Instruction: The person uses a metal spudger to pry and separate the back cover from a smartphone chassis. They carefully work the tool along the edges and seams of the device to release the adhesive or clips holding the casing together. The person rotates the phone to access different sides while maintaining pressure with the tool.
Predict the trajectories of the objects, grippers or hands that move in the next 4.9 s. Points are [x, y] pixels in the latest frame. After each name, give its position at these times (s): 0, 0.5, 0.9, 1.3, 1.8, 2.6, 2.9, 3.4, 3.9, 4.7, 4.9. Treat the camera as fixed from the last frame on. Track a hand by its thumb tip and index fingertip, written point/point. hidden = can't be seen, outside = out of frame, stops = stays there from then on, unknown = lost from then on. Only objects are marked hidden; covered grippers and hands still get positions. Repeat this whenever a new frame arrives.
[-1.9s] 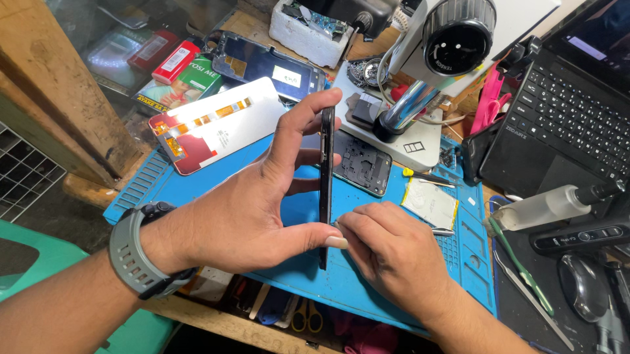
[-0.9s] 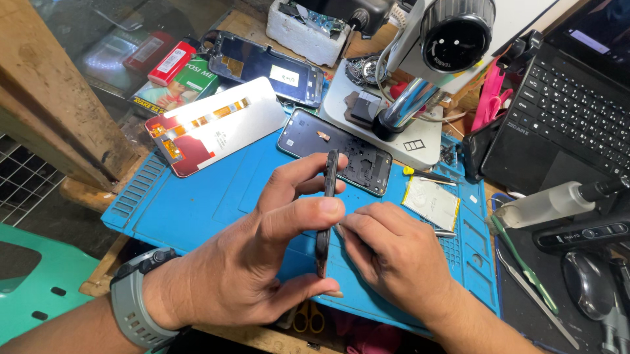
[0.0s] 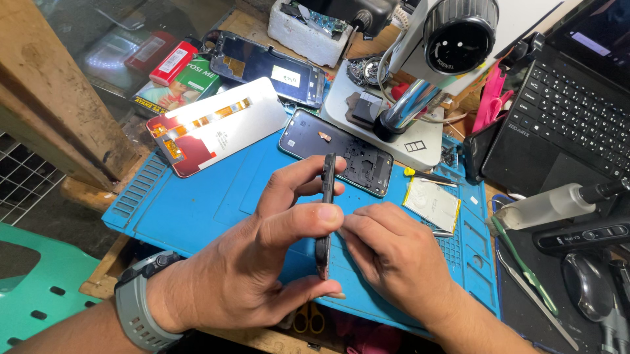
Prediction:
black smartphone chassis: [325, 216] [325, 217] [322, 217] [320, 217] [324, 218] [325, 217] [324, 218] [323, 218] [323, 217] [373, 179] [359, 175]
metal spudger: [393, 230] [391, 231] [393, 230] [391, 227] [392, 229] [400, 231] [399, 234] [398, 235] [402, 262] [416, 228] [418, 217]
left hand: [337, 294]/[338, 211] [337, 294]/[335, 212] [335, 291]/[328, 210] [335, 292]/[329, 211] [339, 291]/[330, 210] [334, 293]/[331, 215] [331, 290]/[329, 212] [333, 290]/[329, 211] [333, 290]/[329, 215] [350, 241]/[392, 183] [349, 241]/[382, 174]
right hand: [346, 240]/[345, 224] [347, 244]/[349, 231] [348, 234]/[351, 221] [349, 236]/[350, 218] [347, 242]/[347, 229] [352, 236]/[355, 224] [349, 235]/[350, 226] [348, 243]/[347, 230] [347, 282]/[344, 265] [367, 221]/[369, 210] [369, 216]/[372, 206]

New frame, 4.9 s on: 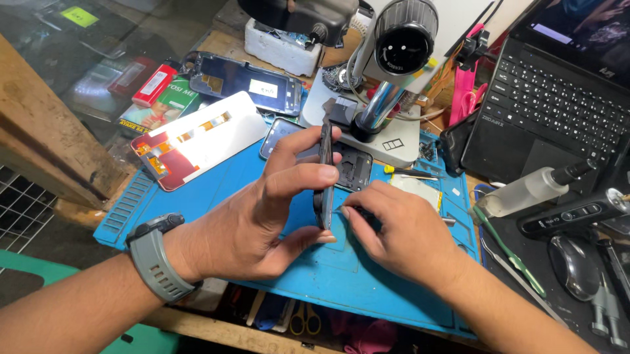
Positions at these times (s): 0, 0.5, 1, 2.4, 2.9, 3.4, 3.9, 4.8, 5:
black smartphone chassis: [325, 177] [322, 184] [320, 182] [317, 192] [315, 193] [315, 194] [312, 193] [314, 176] [313, 177]
metal spudger: [396, 215] [394, 212] [393, 216] [388, 216] [386, 218] [385, 233] [388, 221] stops
left hand: [325, 240]/[338, 174] [323, 245]/[327, 186] [323, 246]/[324, 186] [321, 249]/[318, 201] [319, 247]/[316, 201] [320, 249]/[313, 202] [321, 244]/[315, 198] [321, 238]/[318, 182] [322, 239]/[318, 180]
right hand: [350, 217]/[351, 207] [346, 210]/[349, 200] [346, 222]/[343, 205] [350, 228]/[347, 212] [350, 235]/[341, 217] [347, 242]/[339, 225] [355, 233]/[344, 215] [345, 225]/[342, 210] [344, 229]/[340, 214]

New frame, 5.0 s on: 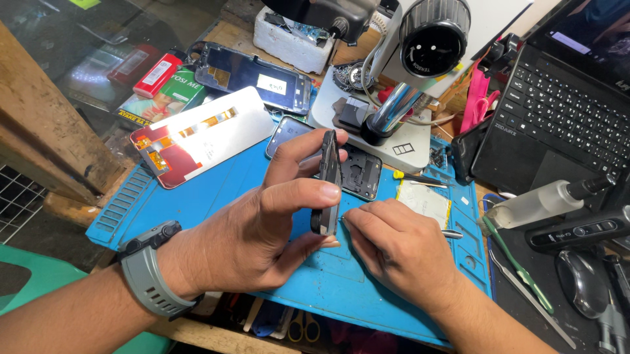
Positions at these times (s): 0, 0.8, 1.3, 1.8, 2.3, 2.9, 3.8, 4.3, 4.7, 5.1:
black smartphone chassis: [328, 183] [327, 235] [328, 237] [323, 259] [322, 260] [320, 262] [330, 264] stops
left hand: [332, 247]/[338, 190] [310, 256]/[332, 271] [322, 267]/[332, 286] [319, 266]/[341, 315] [331, 319]/[340, 324] [325, 293]/[347, 320] [328, 352]/[339, 257] outside/[344, 279] [331, 318]/[343, 310] [333, 321]/[333, 304]

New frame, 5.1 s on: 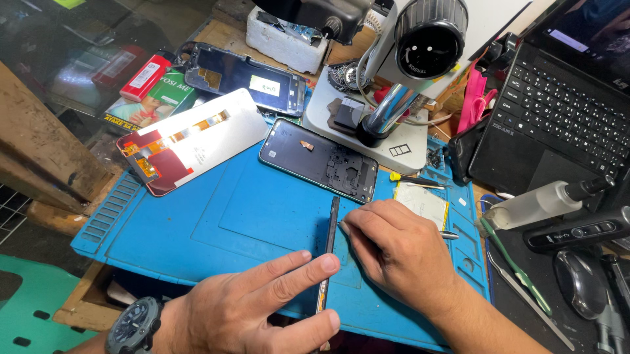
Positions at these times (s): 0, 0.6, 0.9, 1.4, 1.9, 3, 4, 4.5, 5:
metal spudger: [397, 230] [396, 232] [398, 232] [397, 234] [398, 243] [391, 253] [398, 230] [400, 231] [401, 243]
left hand: [328, 331]/[327, 315] [319, 329]/[325, 316] [317, 330]/[329, 316] [312, 329]/[326, 315] [310, 328]/[326, 313] [317, 332]/[317, 304] [312, 323]/[326, 302] [315, 332]/[321, 306] [331, 344]/[337, 327]
right hand: [350, 234]/[349, 221] [349, 234]/[348, 221] [351, 236]/[349, 221] [352, 235]/[349, 222] [350, 252]/[345, 236] [347, 253]/[346, 243] [348, 229]/[350, 220] [350, 236]/[347, 223] [357, 245]/[355, 230]

